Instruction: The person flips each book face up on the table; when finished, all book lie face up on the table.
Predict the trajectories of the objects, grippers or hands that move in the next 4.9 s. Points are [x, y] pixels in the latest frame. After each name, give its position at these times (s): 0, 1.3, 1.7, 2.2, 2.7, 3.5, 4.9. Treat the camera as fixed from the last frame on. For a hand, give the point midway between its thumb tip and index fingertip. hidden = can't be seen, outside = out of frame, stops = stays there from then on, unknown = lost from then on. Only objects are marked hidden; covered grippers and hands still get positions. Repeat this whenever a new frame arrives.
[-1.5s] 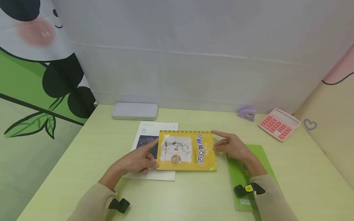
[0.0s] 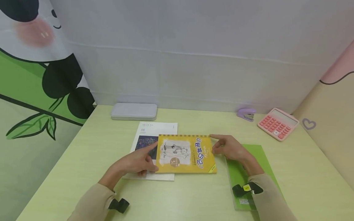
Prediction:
left hand: [154, 154] [154, 138] [156, 140] [156, 142] [154, 144] [153, 146] [153, 151]
right hand: [206, 143] [208, 158] [207, 161] [208, 159] [210, 156] [211, 151] [209, 144]

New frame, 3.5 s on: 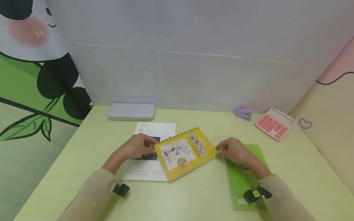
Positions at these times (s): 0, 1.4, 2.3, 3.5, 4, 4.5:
yellow book: [185, 153] [185, 153] [187, 153] [190, 152] [192, 152] [194, 151]
left hand: [152, 147] [152, 152] [156, 157] [162, 160] [166, 159] [169, 157]
right hand: [210, 152] [208, 144] [210, 140] [208, 136] stops

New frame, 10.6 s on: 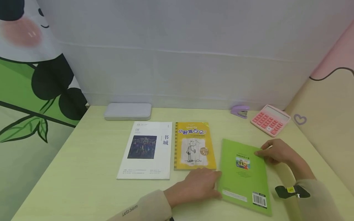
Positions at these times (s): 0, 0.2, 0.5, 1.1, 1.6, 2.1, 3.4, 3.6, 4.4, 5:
right hand: [253, 152] [254, 154] [255, 155] [255, 155] [258, 150] [259, 148] [259, 148] [258, 148] [257, 150] [260, 149]

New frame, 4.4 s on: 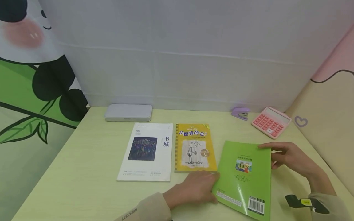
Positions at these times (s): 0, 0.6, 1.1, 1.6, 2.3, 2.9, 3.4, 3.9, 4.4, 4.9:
green book: [243, 177] [245, 175] [244, 171] [243, 165] [243, 161] [242, 155] [240, 150] [237, 150] [234, 151] [231, 152]
left hand: [210, 194] [213, 192] [213, 191] [209, 187] [208, 179] [203, 176] [201, 167] [199, 151] [197, 149] [194, 150]
right hand: [258, 152] [261, 151] [261, 150] [262, 147] [264, 146] [268, 141] [268, 140] [265, 140] [263, 139] [258, 138]

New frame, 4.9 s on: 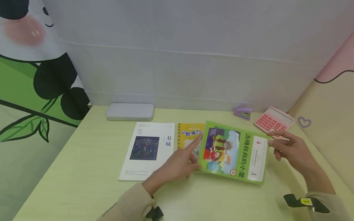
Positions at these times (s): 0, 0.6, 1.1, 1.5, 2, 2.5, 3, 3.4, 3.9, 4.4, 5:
green book: [233, 152] [231, 156] [227, 159] [226, 160] stops
left hand: [197, 150] [194, 153] [192, 155] [192, 156] [192, 156] [192, 157] [192, 157] [192, 156] [192, 143] [193, 136] [193, 136]
right hand: [262, 139] [254, 140] [250, 144] [247, 145] [247, 147] [247, 147] [247, 148] [246, 151] [250, 161] [249, 169] [249, 173]

